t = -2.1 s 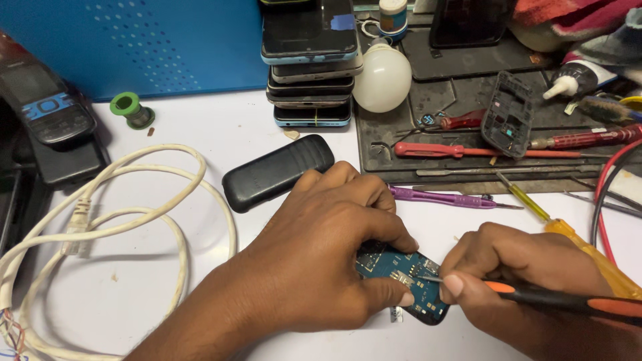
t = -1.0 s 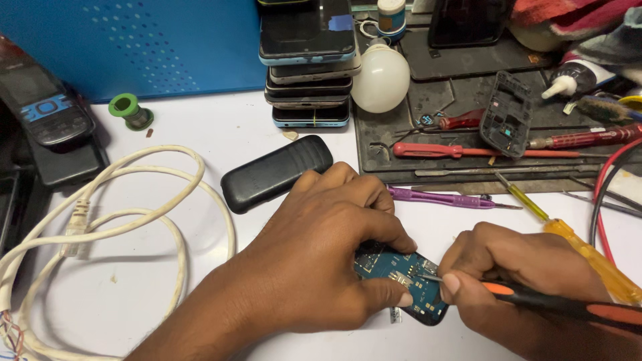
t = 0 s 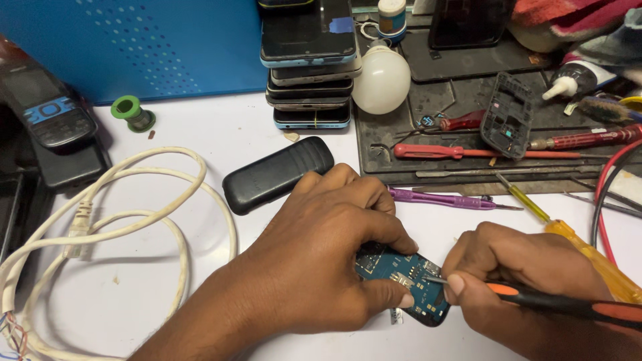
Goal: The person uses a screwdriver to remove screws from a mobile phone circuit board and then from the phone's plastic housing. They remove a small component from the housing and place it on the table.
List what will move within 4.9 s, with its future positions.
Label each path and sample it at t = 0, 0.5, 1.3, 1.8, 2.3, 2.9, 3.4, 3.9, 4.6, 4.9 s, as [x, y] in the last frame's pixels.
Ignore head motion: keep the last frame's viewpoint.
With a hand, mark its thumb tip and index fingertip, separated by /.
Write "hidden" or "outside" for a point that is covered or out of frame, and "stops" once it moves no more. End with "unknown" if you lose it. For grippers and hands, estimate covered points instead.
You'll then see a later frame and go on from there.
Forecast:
orange and black screwdriver: [547, 302] [546, 299] [549, 296] [550, 299] [550, 299] [548, 299] [558, 288] [556, 263] [544, 304] [540, 312]
left hand: [403, 311]/[403, 260] [401, 310]/[402, 258] [403, 310]/[404, 261] [402, 311]/[403, 262] [404, 313]/[404, 263] [405, 312]/[406, 262] [399, 310]/[404, 261] [414, 321]/[412, 259] [420, 330]/[411, 262] [421, 326]/[415, 265]
right hand: [458, 295]/[476, 284] [456, 293]/[469, 290] [459, 286]/[475, 277] [456, 290]/[477, 281] [455, 289]/[474, 280] [455, 290]/[476, 281] [471, 277]/[482, 279] [479, 248]/[482, 228] [475, 289]/[488, 289] [474, 289]/[483, 281]

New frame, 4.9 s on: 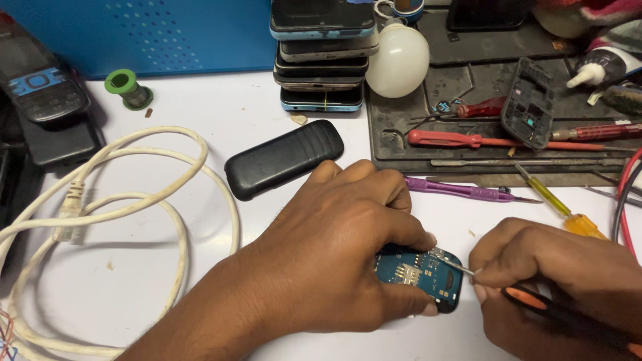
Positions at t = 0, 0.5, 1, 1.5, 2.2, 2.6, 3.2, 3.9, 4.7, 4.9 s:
orange and black screwdriver: [552, 309] [553, 298] [554, 297] [549, 303] [547, 296] [540, 315] [543, 300] [542, 292] [544, 302] [545, 296]
right hand: [482, 283]/[493, 276] [472, 275]/[489, 279] [481, 278]/[497, 283] [473, 278]/[490, 281] [471, 283]/[479, 283] [465, 291]/[478, 279] [469, 285]/[480, 283] [471, 285]/[484, 276] [475, 283]/[487, 288] [474, 285]/[485, 286]

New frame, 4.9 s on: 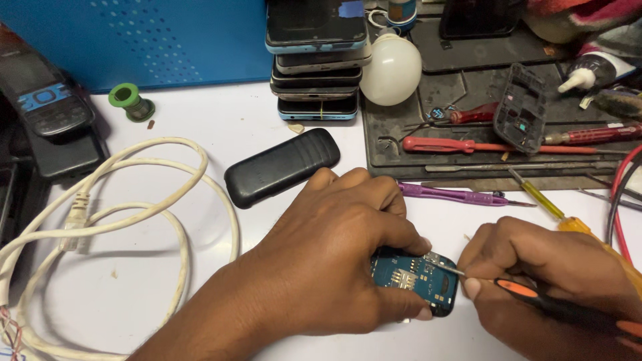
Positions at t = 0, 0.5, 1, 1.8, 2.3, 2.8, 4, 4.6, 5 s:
orange and black screwdriver: [544, 301] [543, 310] [543, 314] [558, 281] [554, 285] [558, 277] [557, 287] [555, 297] [552, 296]
blue phone circuit board: [407, 277] [408, 276] [407, 276] [409, 278] [410, 286] [423, 280] [423, 273] stops
left hand: [420, 327]/[415, 263] [422, 327]/[415, 258] [422, 327]/[415, 258] [434, 334]/[432, 247] [414, 322]/[421, 268] [431, 321]/[437, 260] [440, 320]/[438, 256] stops
right hand: [473, 291]/[484, 291] [478, 289]/[492, 297] [481, 295]/[501, 301] [489, 279]/[503, 265] [481, 284]/[496, 273] [492, 273]/[509, 266] [495, 289]/[507, 287] [486, 302]/[498, 290] [478, 301]/[497, 292]

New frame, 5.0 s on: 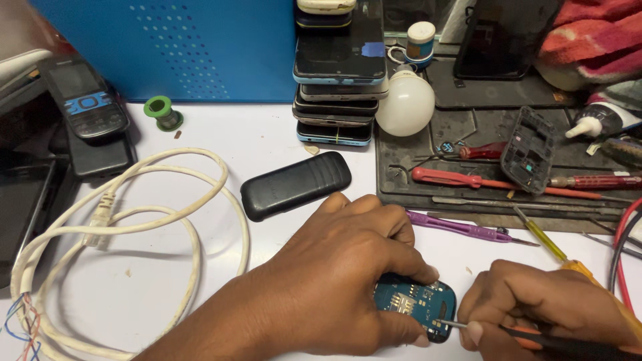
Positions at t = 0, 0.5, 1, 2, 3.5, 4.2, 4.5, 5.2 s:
orange and black screwdriver: [544, 342] [544, 345] [560, 330] [547, 313] [502, 282] [590, 253] [620, 288] [595, 340]
blue phone circuit board: [410, 303] [408, 303] [400, 293] [397, 281] [300, 251] stops
black plastic phone housing frame: [528, 150] [528, 150] [528, 150] [528, 150] [454, 139] [511, 332] [507, 332] [486, 334]
left hand: [422, 354]/[425, 287] [420, 354]/[423, 290] [397, 336]/[403, 280] [405, 320]/[413, 254] [447, 184]/[399, 117] [466, 352]/[470, 263] [455, 358]/[468, 270] outside/[458, 300]
right hand: [468, 339]/[488, 332] [467, 347]/[480, 343] [484, 309]/[497, 305] [470, 292]/[457, 280] [455, 254]/[449, 242] [550, 223]/[523, 196] [547, 248]/[509, 226] [510, 341]/[514, 320]

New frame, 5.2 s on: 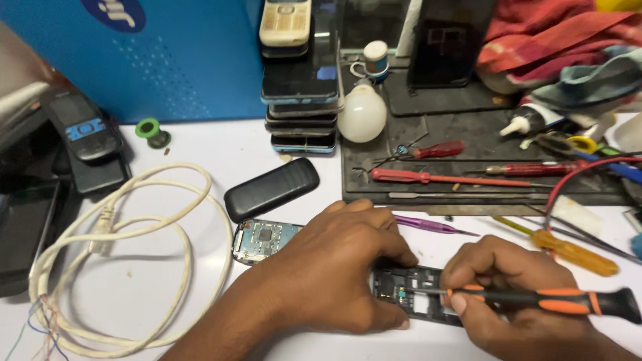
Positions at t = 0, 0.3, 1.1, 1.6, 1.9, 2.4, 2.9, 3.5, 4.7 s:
orange and black screwdriver: [522, 299] [524, 319] [520, 318] [522, 316] [520, 318] [518, 318] [517, 317] [521, 320] [509, 327]
right hand: [458, 308]/[460, 290] [460, 317]/[485, 298] [455, 307]/[476, 308] [460, 314]/[480, 306] [458, 317]/[477, 307] [454, 313]/[479, 301] [450, 309]/[479, 297] [448, 314]/[473, 298] [450, 325]/[467, 307]

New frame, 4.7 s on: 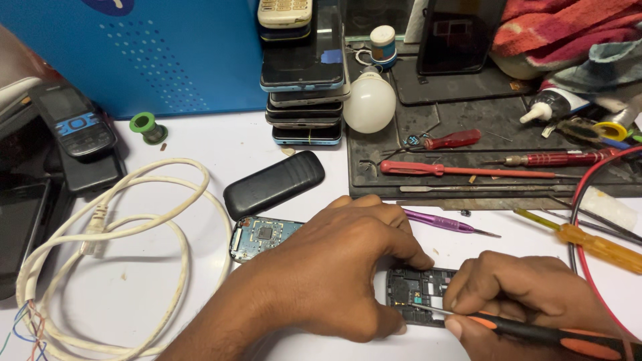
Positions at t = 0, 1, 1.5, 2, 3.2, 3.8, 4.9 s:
orange and black screwdriver: [522, 331] [521, 332] [521, 331] [534, 321] [538, 316] [534, 315] [539, 310]
right hand: [458, 329]/[476, 310] [454, 332]/[476, 312] [461, 334]/[476, 312] [463, 317]/[488, 302] [467, 313]/[492, 296] [468, 312]/[492, 297] [461, 307]/[486, 296]

